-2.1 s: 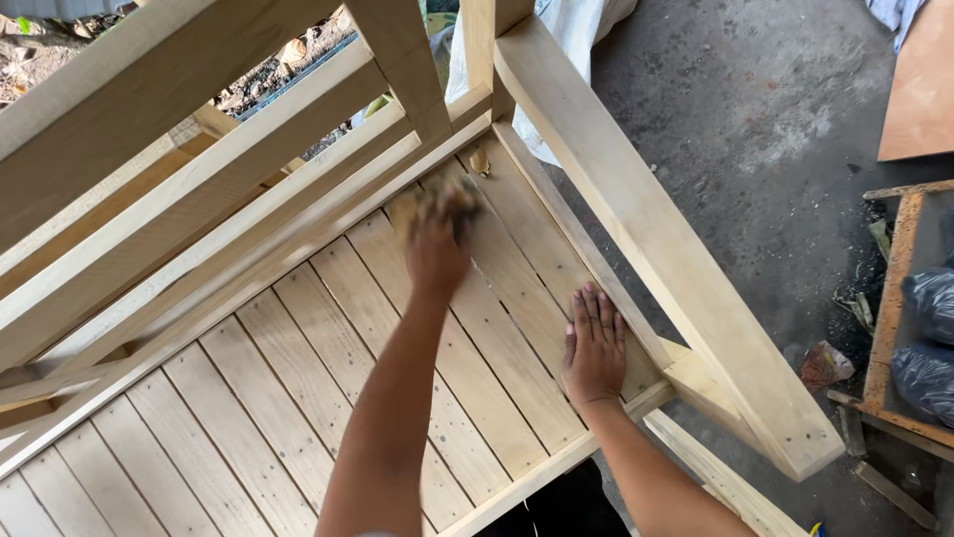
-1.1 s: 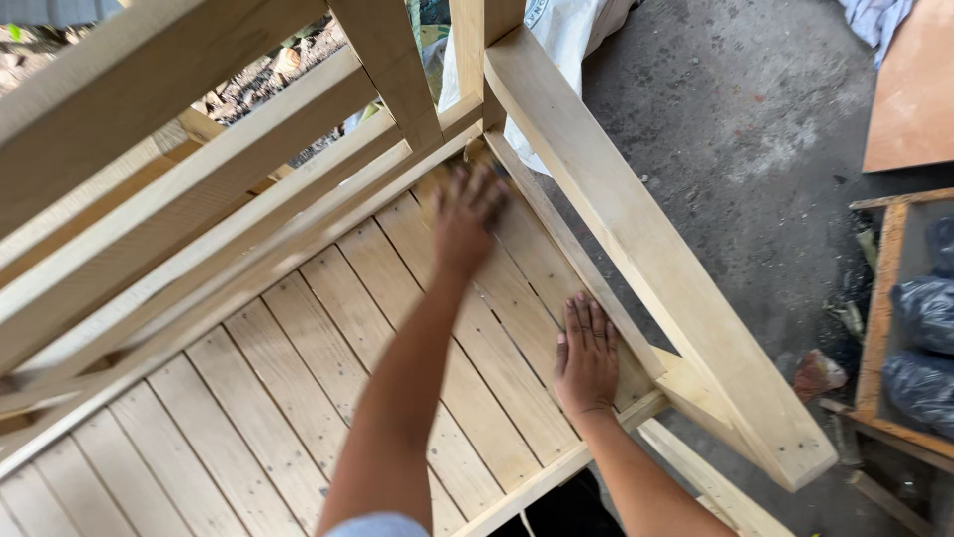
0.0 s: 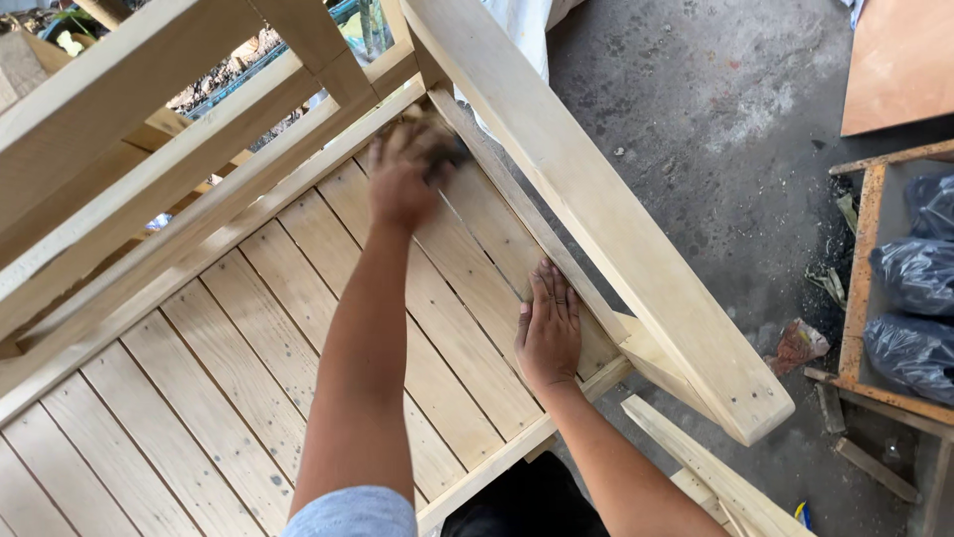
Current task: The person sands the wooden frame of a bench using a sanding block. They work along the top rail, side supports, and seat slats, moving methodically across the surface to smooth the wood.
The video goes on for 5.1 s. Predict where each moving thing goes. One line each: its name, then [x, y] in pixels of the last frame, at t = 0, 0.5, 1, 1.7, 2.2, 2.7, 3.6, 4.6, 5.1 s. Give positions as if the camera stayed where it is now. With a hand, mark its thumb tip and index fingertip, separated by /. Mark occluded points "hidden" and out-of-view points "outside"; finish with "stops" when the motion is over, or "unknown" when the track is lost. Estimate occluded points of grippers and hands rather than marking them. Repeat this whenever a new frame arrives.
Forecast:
yellow sanding sponge with dark sandpaper: [422, 146] [454, 173] [464, 192] [456, 188] [434, 198] [417, 162] [423, 158] [426, 172] [455, 208]
left hand: [458, 172]/[456, 155] [496, 183]/[475, 162] [499, 192]/[489, 170] [493, 200]/[477, 174] [463, 235]/[471, 206] [450, 202]/[458, 172] [461, 195]/[466, 170] [464, 217]/[481, 197] [497, 251]/[505, 222]
right hand: [526, 304]/[536, 271] [522, 310]/[536, 272] [527, 311]/[538, 276] [526, 309]/[533, 275] [544, 313]/[553, 279] [516, 338]/[549, 309] [515, 340]/[549, 311] [527, 344]/[552, 316] [575, 375]/[600, 346]

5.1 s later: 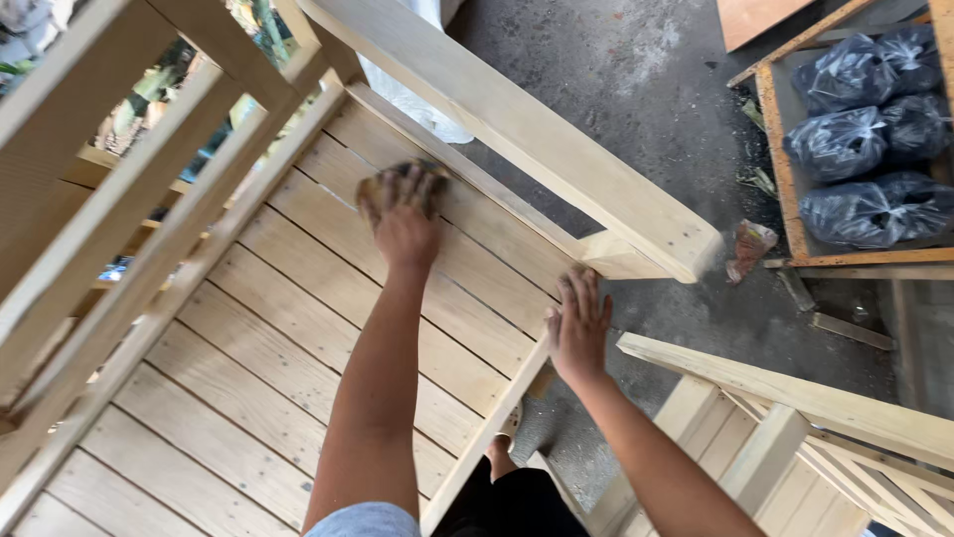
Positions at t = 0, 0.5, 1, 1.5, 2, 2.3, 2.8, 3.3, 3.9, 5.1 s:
yellow sanding sponge with dark sandpaper: [402, 189] [397, 206] [522, 252] [493, 232] [517, 252] [413, 202] [433, 210] [451, 235] [515, 303] [481, 295]
left hand: [452, 217]/[451, 190] [428, 199]/[408, 180] [544, 228]/[523, 210] [535, 224]/[508, 201] [546, 269]/[545, 252] [443, 223]/[445, 212] [472, 242]/[464, 210] [477, 252]/[470, 217] [535, 317]/[534, 284] [480, 311]/[493, 280]
right hand: [554, 305]/[567, 272] [535, 316]/[565, 267] [517, 346]/[560, 269] [520, 347]/[571, 266] [526, 359]/[580, 266] [526, 359]/[576, 266] [524, 351]/[575, 265] [524, 350]/[569, 262] [532, 349]/[572, 263] [548, 309]/[570, 288]

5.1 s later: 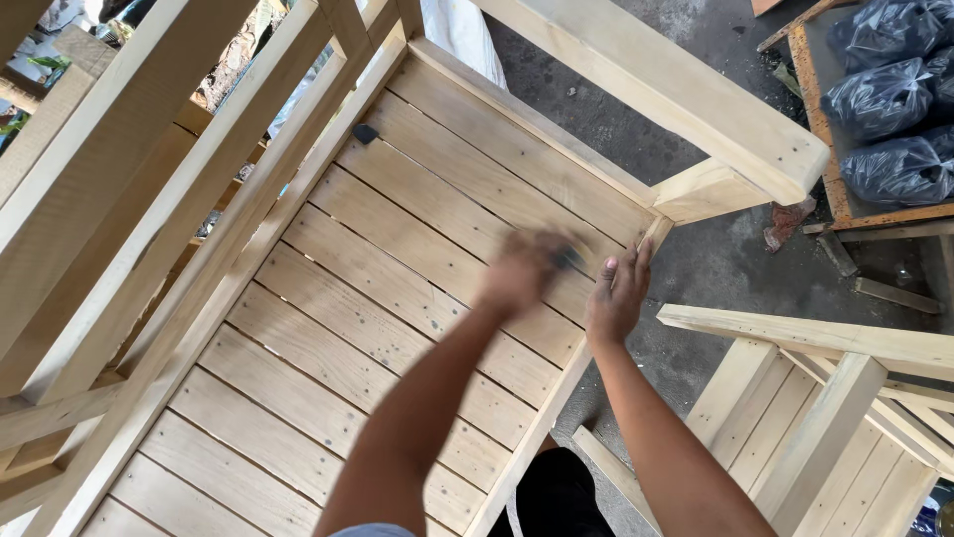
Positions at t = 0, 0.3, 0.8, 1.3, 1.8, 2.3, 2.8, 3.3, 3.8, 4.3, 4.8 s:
yellow sanding sponge with dark sandpaper: [540, 252] [495, 218] [492, 209] [506, 216] [517, 209] [549, 220] [546, 225] [569, 210] [580, 213] [584, 229] [528, 191]
left hand: [540, 268]/[551, 237] [510, 234]/[503, 194] [507, 223]/[504, 181] [479, 211]/[472, 205] [386, 209]/[378, 187] stops
right hand: [614, 259]/[630, 240] [597, 257]/[626, 242] [604, 263]/[620, 244] [526, 216]/[520, 215] [478, 236]/[476, 191] [508, 243]/[514, 200] [505, 249]/[509, 206] [544, 235]/[546, 197] [549, 238]/[560, 199] [544, 235]/[559, 196] [504, 213]/[503, 177]

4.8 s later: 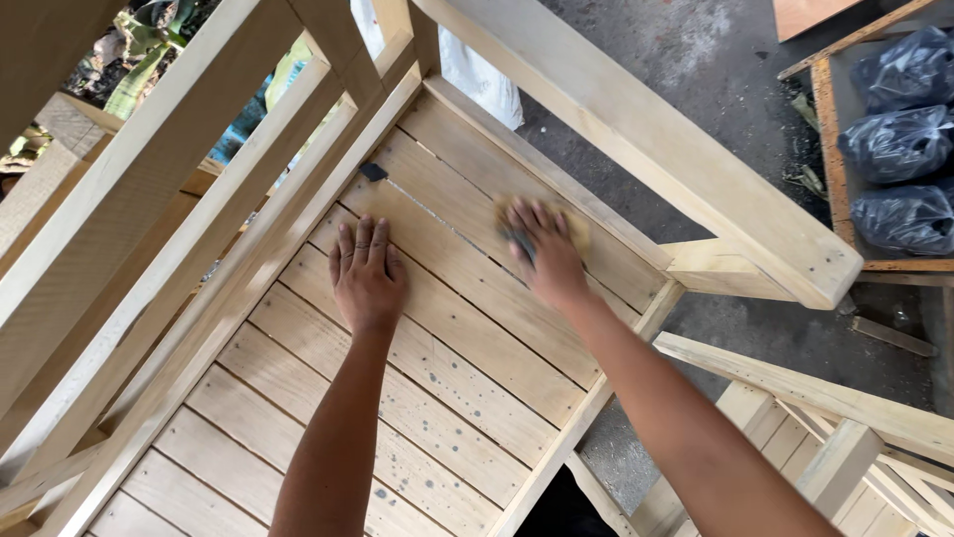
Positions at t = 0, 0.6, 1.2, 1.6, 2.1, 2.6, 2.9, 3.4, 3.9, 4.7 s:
yellow sanding sponge with dark sandpaper: [538, 231] [473, 179] [441, 208] [416, 191] [422, 217] [427, 241] [450, 254] [452, 244] [446, 227] [485, 257]
left hand: [388, 245]/[381, 220] [392, 245]/[385, 219] [391, 246]/[383, 218] [390, 246]/[383, 223] [350, 266]/[346, 246] [328, 276]/[316, 253] stops
right hand: [512, 252]/[513, 213] [451, 206]/[448, 166] [420, 228]/[409, 189] [400, 201]/[390, 164] [414, 228]/[400, 194] [408, 268]/[387, 239] [424, 275]/[404, 242] [422, 264]/[406, 230] [423, 253]/[411, 219] [460, 278]/[446, 245]

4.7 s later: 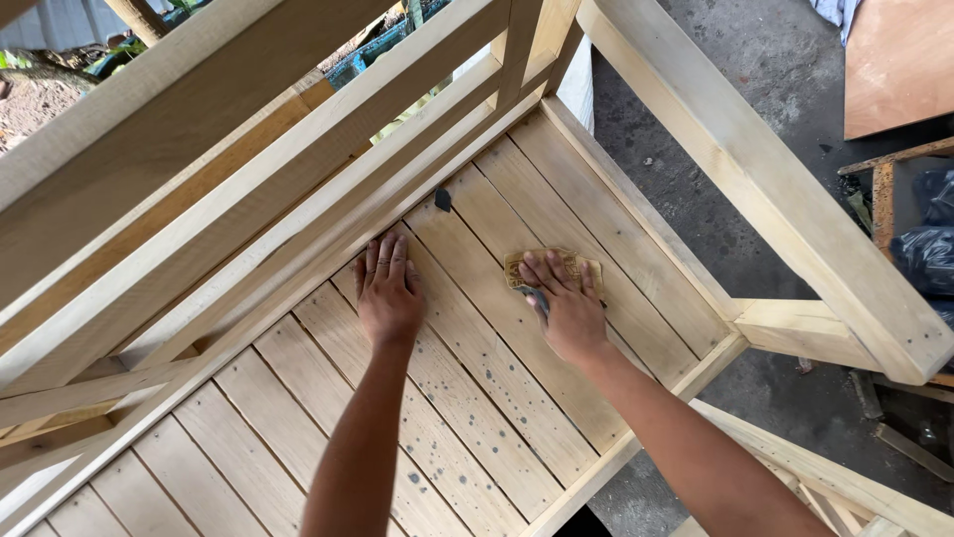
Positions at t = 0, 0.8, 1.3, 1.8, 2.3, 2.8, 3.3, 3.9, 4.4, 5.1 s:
yellow sanding sponge with dark sandpaper: [552, 277] [503, 229] [541, 246] [553, 272] [537, 268] [553, 227] [579, 249] [584, 259] [559, 234] [533, 210]
left hand: [408, 261]/[401, 235] [407, 262]/[400, 237] [408, 260]/[402, 236] [416, 259]/[402, 230] [475, 266]/[417, 229] stops
right hand: [523, 293]/[515, 258] [487, 258]/[482, 224] [519, 270]/[517, 235] [523, 288]/[518, 252] [512, 289]/[511, 252] [531, 252]/[535, 214] [553, 259]/[553, 225] [553, 272]/[547, 236] [527, 248]/[521, 211] [515, 238]/[509, 200]

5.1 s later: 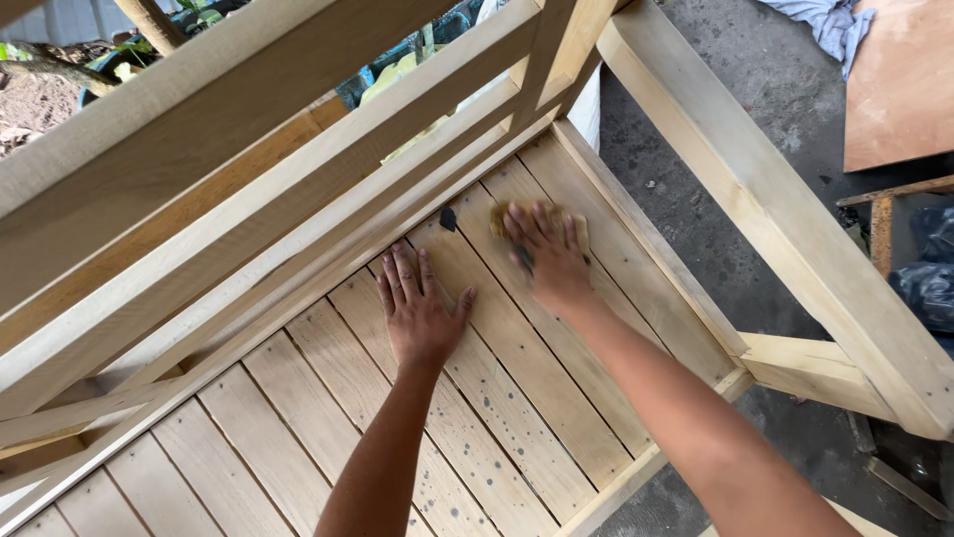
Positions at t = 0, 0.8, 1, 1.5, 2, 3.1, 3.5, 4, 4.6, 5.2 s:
yellow sanding sponge with dark sandpaper: [538, 231] [533, 206] [563, 249] [559, 245] [657, 363] [662, 338] [624, 383] [660, 337] [541, 427] [573, 425]
left hand: [471, 286]/[416, 247] [470, 285]/[414, 247] [471, 285]/[415, 246] [468, 283]/[412, 244] [467, 282]/[415, 245] [489, 307]/[438, 270] [489, 306]/[440, 269] [486, 305]/[439, 268] [486, 307]/[438, 269] [480, 371]/[457, 320]
right hand: [518, 259]/[514, 220] [516, 241]/[512, 202] [535, 267]/[528, 227] [531, 261]/[526, 221] [604, 347]/[629, 310] [625, 332]/[653, 302] [592, 373]/[623, 344] [603, 345]/[636, 311] [503, 426]/[537, 387] [529, 417]/[562, 383]

